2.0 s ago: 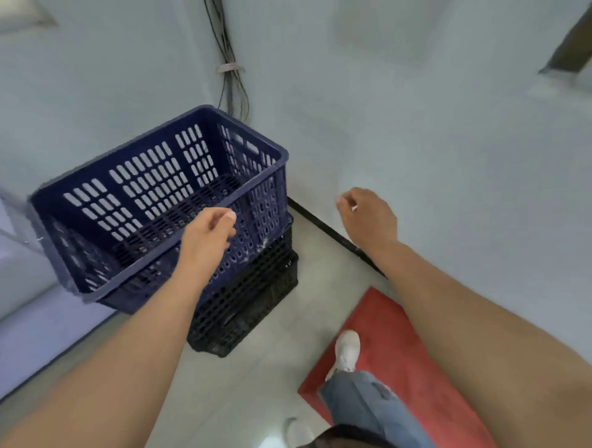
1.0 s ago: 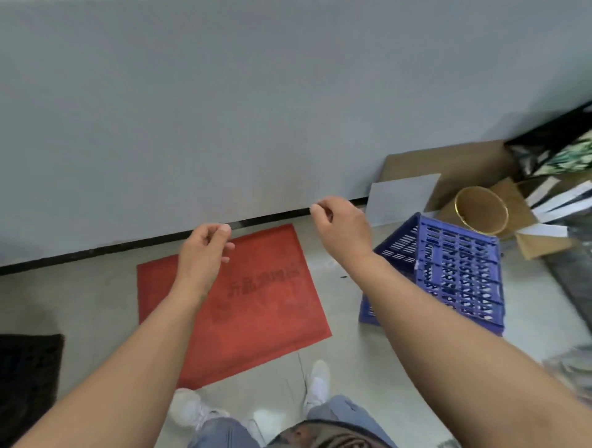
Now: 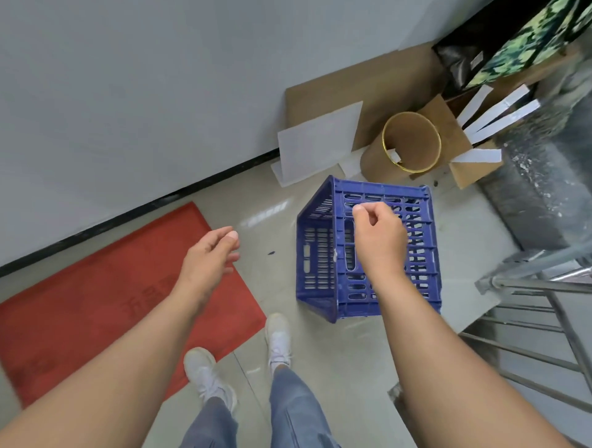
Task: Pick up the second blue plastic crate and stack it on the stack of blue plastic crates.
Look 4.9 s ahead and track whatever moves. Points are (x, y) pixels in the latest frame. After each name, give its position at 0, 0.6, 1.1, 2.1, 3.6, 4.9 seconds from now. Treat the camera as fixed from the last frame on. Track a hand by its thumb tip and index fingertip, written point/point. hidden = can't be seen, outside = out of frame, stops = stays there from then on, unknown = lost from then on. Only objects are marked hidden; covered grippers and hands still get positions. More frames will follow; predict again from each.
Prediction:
blue slotted plastic crate: (368, 249) (368, 249) (368, 249) (285, 243) (119, 309) (39, 343)
left hand: (232, 232)/(235, 226) (248, 230)/(251, 226) (265, 237)/(266, 235) (181, 249)/(187, 256) (2, 375)/(15, 374) outside
right hand: (362, 205)/(355, 209) (332, 225)/(350, 229) (334, 234)/(354, 227) (316, 212)/(312, 216) (186, 250)/(188, 258) (121, 252)/(121, 267)

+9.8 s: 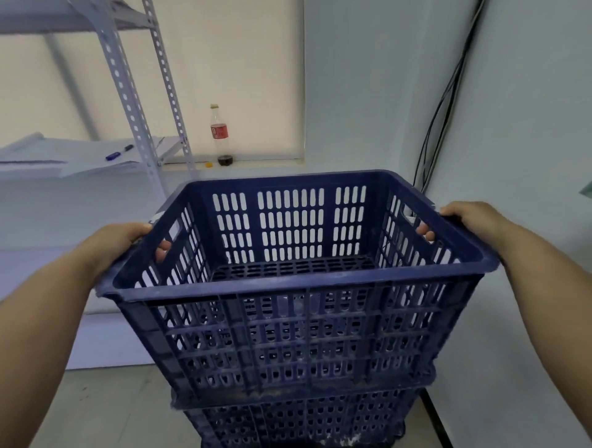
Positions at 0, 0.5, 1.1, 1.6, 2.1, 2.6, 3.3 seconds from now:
left hand: (155, 230)/(168, 248) (156, 227)/(162, 238) (184, 223)/(166, 192) (184, 221)/(175, 215) (153, 240)/(162, 228) (149, 240)/(160, 223) (156, 235)/(170, 225)
right hand: (443, 209)/(425, 222) (434, 218)/(424, 228) (402, 209)/(418, 191) (403, 211)/(412, 201) (438, 228)/(430, 219) (440, 229)/(431, 218) (436, 229)/(426, 222)

